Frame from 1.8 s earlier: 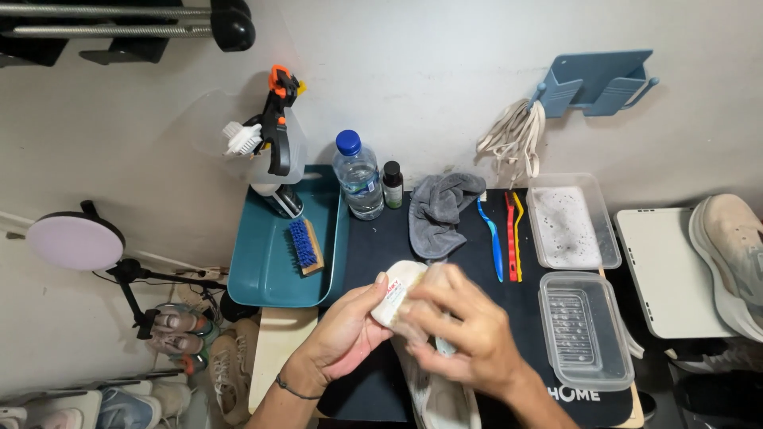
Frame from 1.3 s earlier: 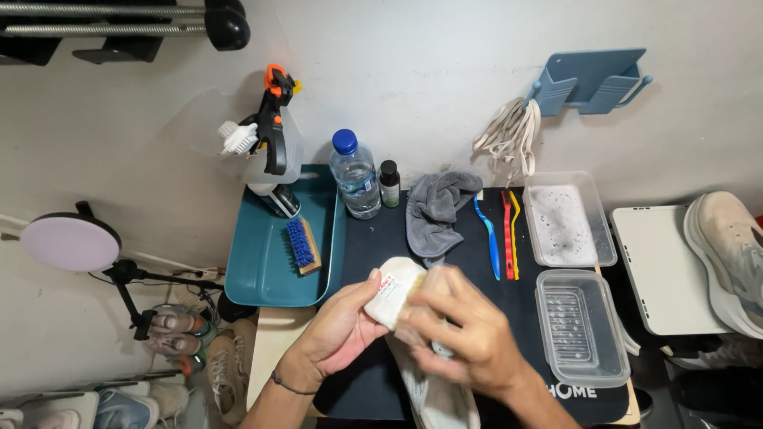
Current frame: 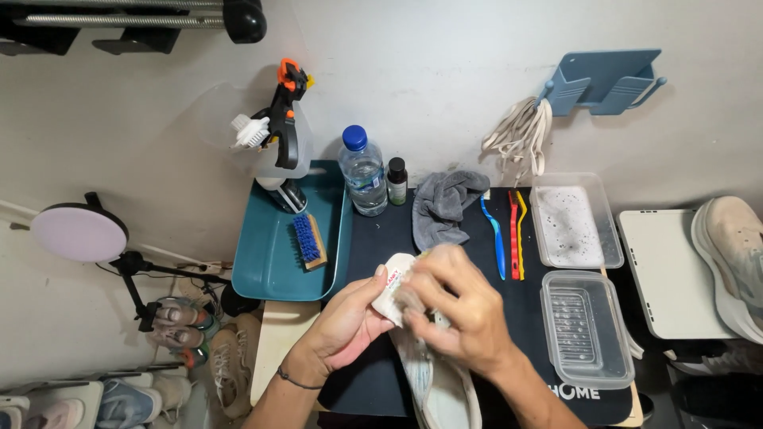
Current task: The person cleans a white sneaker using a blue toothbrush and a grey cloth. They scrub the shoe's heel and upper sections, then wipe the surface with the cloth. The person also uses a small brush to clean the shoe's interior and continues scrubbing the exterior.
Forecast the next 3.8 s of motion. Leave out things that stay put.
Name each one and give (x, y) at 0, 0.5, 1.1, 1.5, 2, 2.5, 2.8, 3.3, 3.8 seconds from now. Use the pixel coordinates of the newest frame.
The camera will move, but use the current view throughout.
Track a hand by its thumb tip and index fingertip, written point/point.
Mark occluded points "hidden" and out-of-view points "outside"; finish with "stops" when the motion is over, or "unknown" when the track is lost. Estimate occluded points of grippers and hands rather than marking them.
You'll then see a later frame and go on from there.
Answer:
wooden brush with pale bristles: (423, 286) (425, 287) (466, 276) (431, 283) (446, 267) (458, 262) (460, 262) (427, 301) (420, 291)
left hand: (387, 268)/(417, 279) (392, 264)/(421, 280) (395, 264)/(419, 260) (385, 281)/(415, 278) (414, 256)/(428, 277) (420, 255)/(431, 276) (416, 255)/(430, 275) (399, 261)/(427, 270) (382, 271)/(417, 264)
right hand: (404, 305)/(409, 287) (410, 323)/(406, 297) (467, 291)/(475, 257) (420, 322)/(418, 294) (437, 292)/(428, 268) (443, 282)/(438, 258) (445, 286)/(446, 261) (406, 334)/(411, 302) (406, 334)/(399, 307)

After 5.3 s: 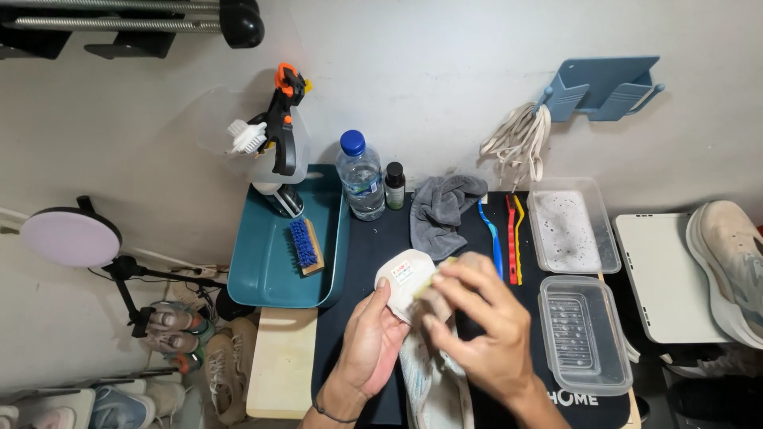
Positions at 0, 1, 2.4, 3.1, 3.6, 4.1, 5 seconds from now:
white sneaker without laces: (427, 362) (427, 384) (431, 362) (427, 365) (429, 378) (431, 369) (429, 364)
wooden brush with pale bristles: (439, 292) (420, 306) (446, 282) (441, 303) (430, 303) (437, 289) (434, 296)
right hand: (426, 312)/(435, 281) (394, 344)/(397, 316) (434, 294)/(440, 273) (433, 321)/(446, 283) (409, 325)/(420, 303) (418, 306)/(425, 289) (419, 323)/(419, 307)

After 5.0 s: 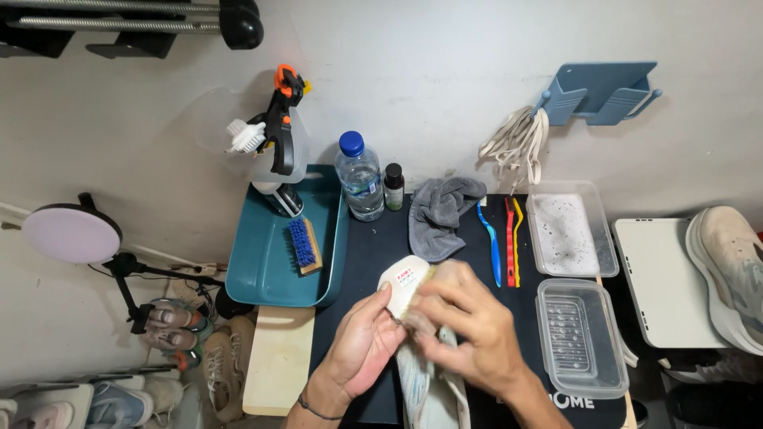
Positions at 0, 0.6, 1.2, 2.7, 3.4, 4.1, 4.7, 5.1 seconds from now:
wooden brush with pale bristles: (429, 298) (440, 285) (463, 274) (422, 270) (423, 267) (425, 266) (433, 286) (441, 278)
left hand: (389, 285)/(416, 279) (391, 277)/(417, 272) (390, 263)/(419, 262) (406, 253)/(428, 265) (405, 249)/(430, 259) (403, 250)/(426, 261) (396, 253)/(428, 260) (395, 254)/(424, 263)
right hand: (414, 324)/(414, 309) (425, 305)/(428, 289) (448, 302)/(448, 272) (410, 318)/(396, 300) (408, 310)/(395, 292) (414, 313)/(398, 297) (424, 331)/(411, 316) (430, 321)/(416, 306)

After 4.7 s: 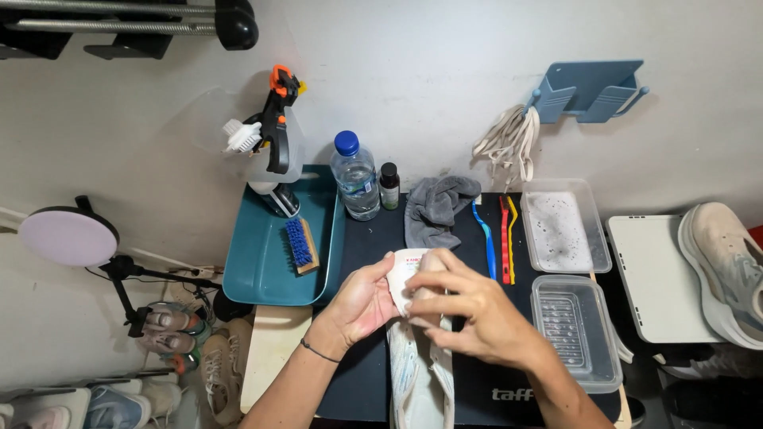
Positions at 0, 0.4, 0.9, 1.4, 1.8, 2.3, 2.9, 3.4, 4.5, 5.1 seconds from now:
white sneaker without laces: (420, 355) (418, 356) (416, 355) (412, 353) (409, 356) (411, 355) (405, 354) (399, 364) (401, 376) (401, 376)
wooden brush with pale bristles: (428, 284) (436, 276) (432, 271) (431, 278) (479, 278) (472, 304) (464, 308) stops
grey cloth: (436, 212) (436, 212) (436, 212) (436, 212) (436, 212) (436, 212) (436, 212) (423, 221) (388, 233) (386, 251)
left hand: (392, 253)/(423, 260) (390, 253)/(419, 263) (389, 255)/(418, 264) (375, 257)/(412, 258) (361, 265)/(397, 259) (346, 270)/(377, 258) (360, 281)/(380, 260) (356, 274)/(365, 253) (360, 215)/(384, 205) (376, 222)/(389, 226)
right hand: (419, 328)/(406, 314) (426, 318)/(412, 304) (423, 312)/(412, 302) (421, 315)/(413, 291) (487, 285)/(500, 267) (456, 327)/(487, 328) (461, 271)/(466, 274) (440, 209)/(448, 200) (401, 239)/(400, 235) (412, 229)/(413, 194)

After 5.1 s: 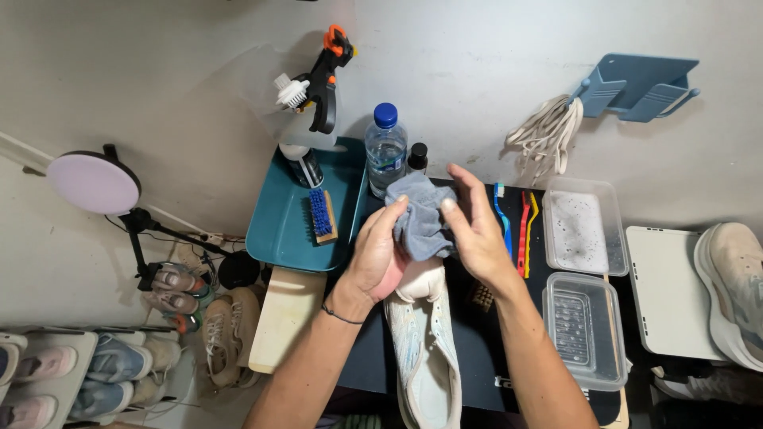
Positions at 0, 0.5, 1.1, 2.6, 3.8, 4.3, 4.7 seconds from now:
grey cloth: (423, 214) (411, 218) (410, 268) (430, 264) (423, 259) (421, 255) (418, 243)
left hand: (414, 187)/(425, 194) (385, 203)/(391, 201) (386, 270)/(379, 259) (424, 278)/(412, 265) (410, 271)/(396, 239) (398, 253)/(396, 242) (401, 248)/(396, 235)
right hand: (446, 200)/(450, 167) (449, 232)/(440, 219) (452, 245)/(446, 256) (433, 265)/(438, 260) (433, 256)/(421, 253) (432, 248)/(421, 245) (425, 242)/(426, 259)

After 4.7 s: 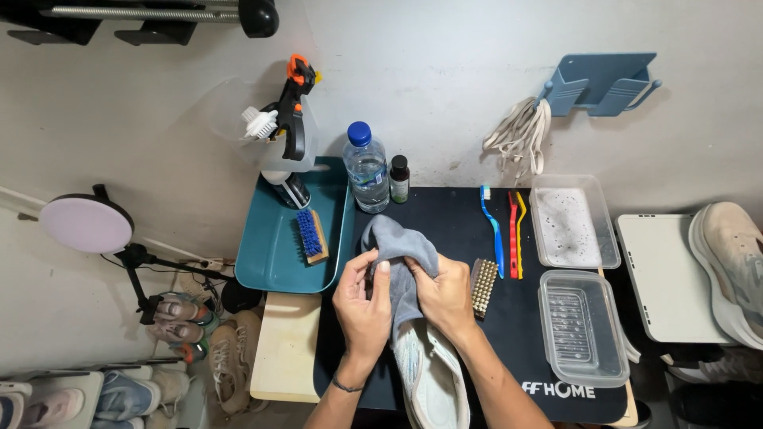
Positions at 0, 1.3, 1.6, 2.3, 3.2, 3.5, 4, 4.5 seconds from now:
grey cloth: (399, 260) (441, 226) (466, 202) (418, 261) (403, 258) (400, 271) (395, 264) (419, 290)
left hand: (383, 266)/(378, 253) (419, 204)/(427, 192) (394, 244)/(384, 214) (393, 246)/(419, 256) (369, 249)/(403, 246) (365, 255)/(399, 252) (359, 252)/(400, 249) (359, 254)/(405, 247)
right hand: (407, 257)/(411, 273) (412, 256)/(458, 204) (478, 210)/(509, 187) (429, 290)/(415, 252) (400, 261)/(405, 248) (398, 280)/(388, 261) (389, 277)/(381, 264) (420, 295)/(410, 287)

